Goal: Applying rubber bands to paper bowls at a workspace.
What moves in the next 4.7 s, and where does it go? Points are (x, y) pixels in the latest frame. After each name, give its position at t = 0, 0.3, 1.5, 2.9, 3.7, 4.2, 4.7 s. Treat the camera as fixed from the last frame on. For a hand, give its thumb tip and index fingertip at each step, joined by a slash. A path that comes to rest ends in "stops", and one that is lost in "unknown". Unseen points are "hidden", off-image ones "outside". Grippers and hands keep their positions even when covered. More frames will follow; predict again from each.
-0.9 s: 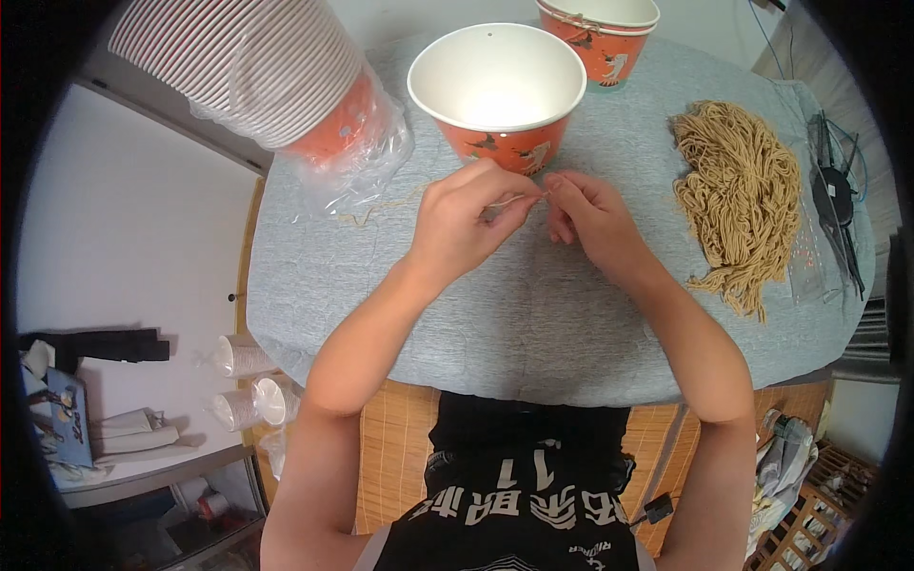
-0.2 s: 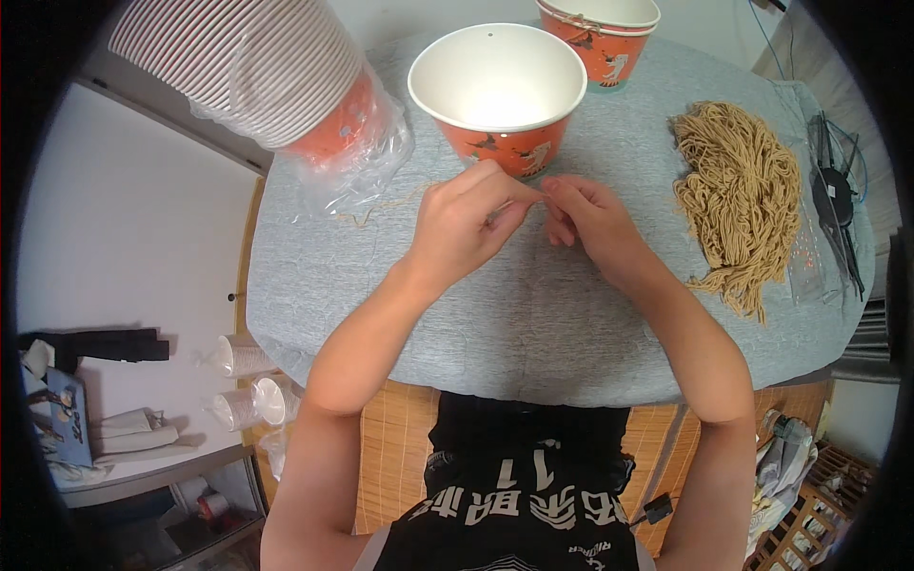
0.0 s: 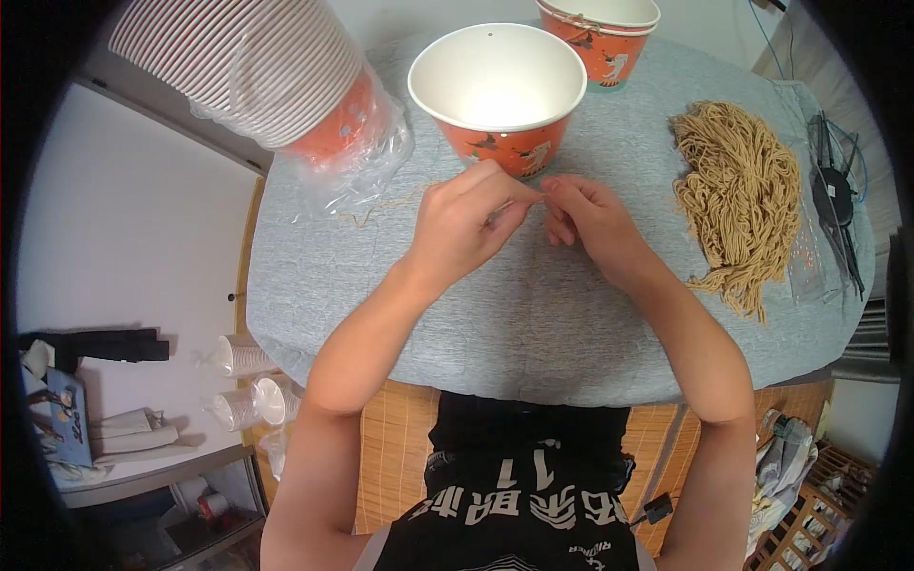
orange paper bowl: (498, 98) (498, 98) (498, 96) (505, 92) (507, 93) (519, 102) (507, 89)
single tan string: (508, 203) (509, 204) (474, 175) (458, 169) (461, 150) (493, 152) (486, 137)
left hand: (518, 205)/(528, 195) (519, 204)/(529, 196) (491, 164)/(484, 153) (478, 148)/(467, 146) (475, 142)/(474, 133) (492, 154)/(490, 144) (479, 152)/(476, 141)
right hand: (544, 180)/(559, 218) (544, 180)/(562, 216) (562, 137)/(553, 89) (498, 117)/(484, 110) (488, 108)/(503, 108) (512, 167)/(514, 157) (492, 166)/(502, 161)

